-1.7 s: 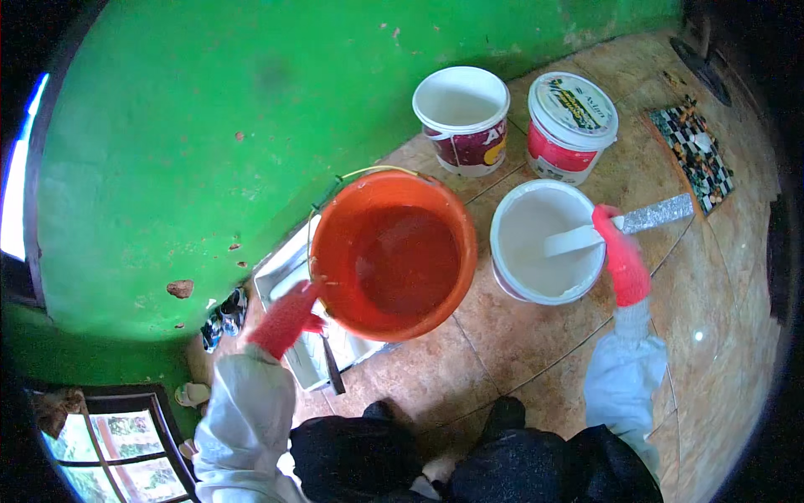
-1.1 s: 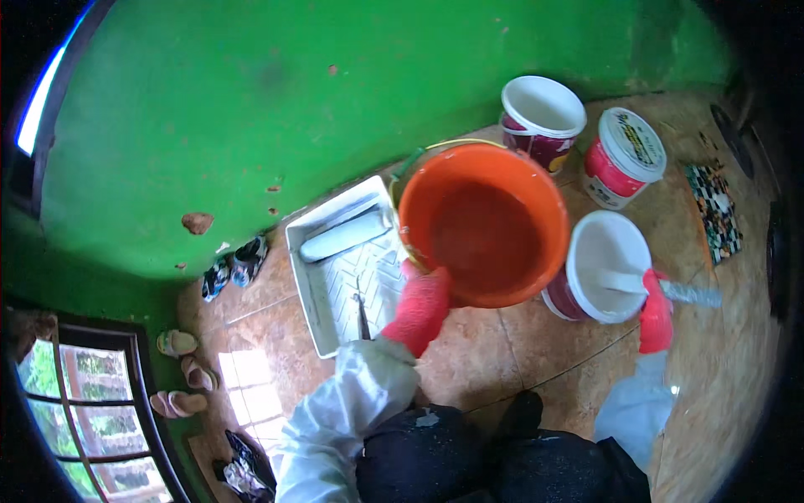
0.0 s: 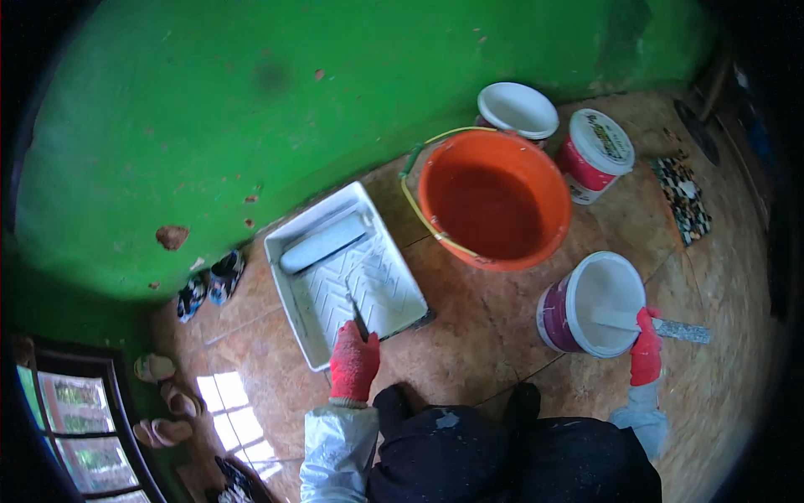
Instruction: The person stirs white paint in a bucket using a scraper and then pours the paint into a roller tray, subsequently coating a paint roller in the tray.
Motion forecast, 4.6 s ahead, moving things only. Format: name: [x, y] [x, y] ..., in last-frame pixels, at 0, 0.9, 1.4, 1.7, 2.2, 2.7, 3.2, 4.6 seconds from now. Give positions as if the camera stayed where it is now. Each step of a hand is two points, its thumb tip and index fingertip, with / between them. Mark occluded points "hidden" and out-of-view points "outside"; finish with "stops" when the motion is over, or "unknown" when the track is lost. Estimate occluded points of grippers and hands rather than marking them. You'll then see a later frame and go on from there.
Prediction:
orange bucket with yellow handle: [495, 201] [495, 201] [495, 201] [495, 201] [495, 201] [495, 201] [495, 201] [561, 207]
paint roller: [330, 258] [358, 265] stops
white roller tray: [345, 277] [359, 283] [379, 293] [373, 295] [372, 297] [375, 295] [376, 293] [420, 244]
empty white and purple pail: [516, 113] [516, 113] [522, 114] [516, 109] [516, 109] [516, 109] [527, 118] [546, 120]
red paint pail with white lid: [594, 153] [594, 153] [594, 153] [594, 155] [595, 156] [607, 141] stops
left hand: [374, 334]/[358, 331] [313, 325]/[307, 318] [334, 320]/[325, 312] [328, 323]/[319, 315] [331, 321]/[322, 314] [332, 323]/[327, 316] [334, 327]/[329, 320] [372, 274]/[365, 269]
right hand: [643, 311]/[644, 308] [568, 160]/[565, 170] [547, 143]/[556, 134] [581, 151]/[591, 125] [600, 176]/[598, 147] [581, 151]/[586, 128] [555, 122]/[553, 126] [612, 198]/[602, 185]

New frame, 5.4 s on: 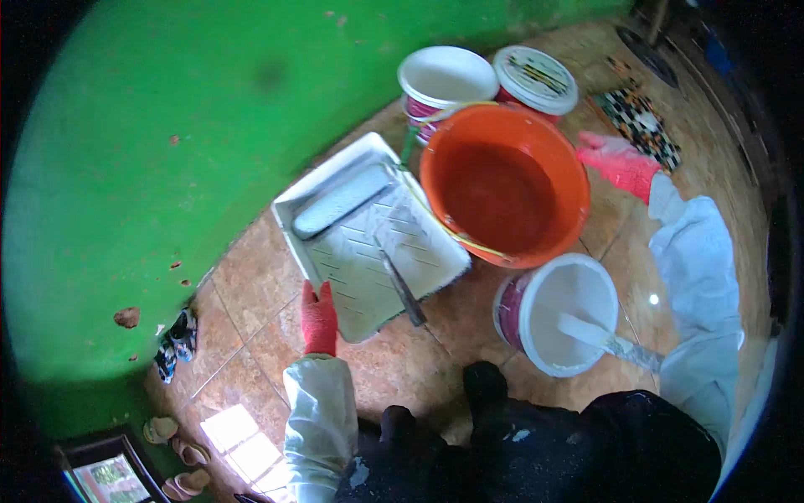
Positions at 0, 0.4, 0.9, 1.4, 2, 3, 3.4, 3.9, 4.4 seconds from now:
bucket of white paint: [563, 314] [563, 314] [575, 319] [565, 323] [557, 330] [546, 318] stops
long flat paint scraper: [612, 343] [612, 343] [612, 343] [631, 326] [635, 343] [492, 453] [208, 237] [222, 255] [312, 278]
white roller tray: [369, 236] [373, 240] [373, 240] [373, 240] [373, 240] [373, 240] [373, 240] [366, 261] [371, 242]
left hand: [326, 283]/[318, 278] [461, 338]/[461, 348] [540, 329]/[522, 315] [526, 336]/[508, 323] [518, 342]/[501, 332] [417, 310]/[429, 310] [393, 343]/[398, 344] [356, 322]/[354, 321] [316, 342]/[306, 328]
right hand: [584, 157]/[581, 141] [621, 306]/[618, 295] [630, 350]/[637, 311] [630, 310]/[640, 306] [634, 321]/[636, 317] [515, 199]/[445, 141] [148, 163]/[178, 172] [232, 264]/[235, 248] [289, 332]/[281, 319]

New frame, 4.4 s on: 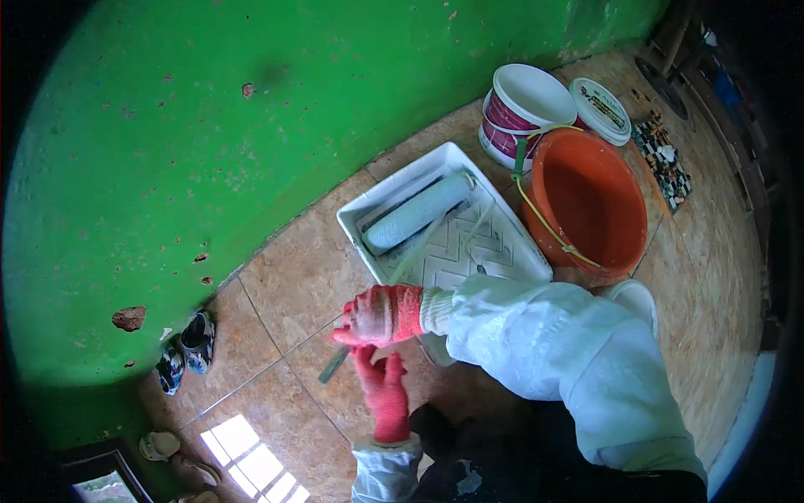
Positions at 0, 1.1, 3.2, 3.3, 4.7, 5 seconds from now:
orange bucket with yellow handle: [587, 204] [587, 204] [587, 204] [587, 204] [594, 207] [609, 209]
long flat paint scraper: [392, 284] [404, 287] [412, 319] [415, 320] [425, 294] [425, 294]
paint roller: [426, 221] [422, 190] [426, 209] [428, 208] [434, 206] [434, 206]
left hand: [390, 356]/[372, 340] [351, 364]/[348, 350] [386, 401]/[371, 393] [387, 399]/[372, 391] [408, 353]/[393, 332] [423, 349]/[407, 327]
right hand: [360, 346]/[351, 330] [491, 298]/[489, 291] [456, 298]/[462, 276] [457, 300]/[462, 278] [652, 223]/[642, 219] [658, 218]/[652, 211]

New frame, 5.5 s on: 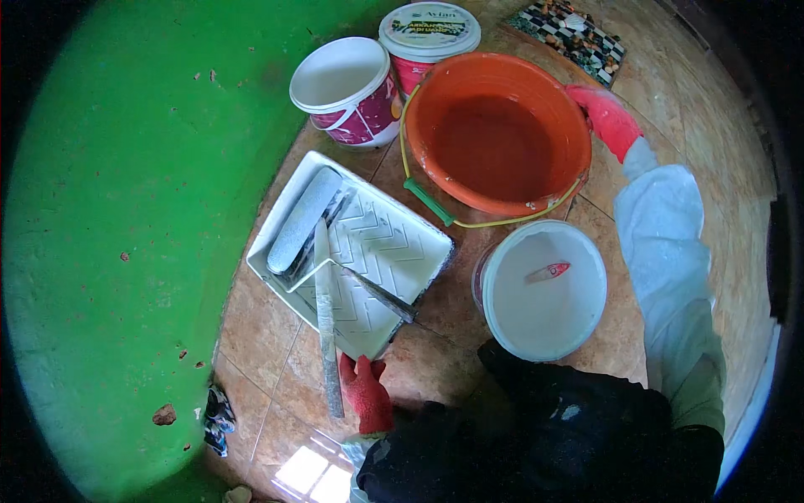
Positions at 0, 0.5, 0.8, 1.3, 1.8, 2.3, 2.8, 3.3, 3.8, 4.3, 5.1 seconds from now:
bucket of white paint: [543, 290] [543, 290] [540, 293] [532, 288] [531, 283] [525, 303] [521, 301] [522, 302] [527, 296] stops
left hand: [362, 359]/[350, 349] [444, 344]/[445, 328] [495, 297]/[479, 281] [484, 302]/[470, 290] stops
right hand: [566, 87]/[557, 89] [621, 251]/[608, 240] [612, 270]/[589, 264] [609, 273]/[592, 265] [568, 322]/[567, 298] [541, 341]/[539, 320] [618, 293]/[618, 274] [616, 274]/[611, 255] [619, 276]/[619, 249] [624, 261]/[621, 242] [598, 276]/[605, 249]

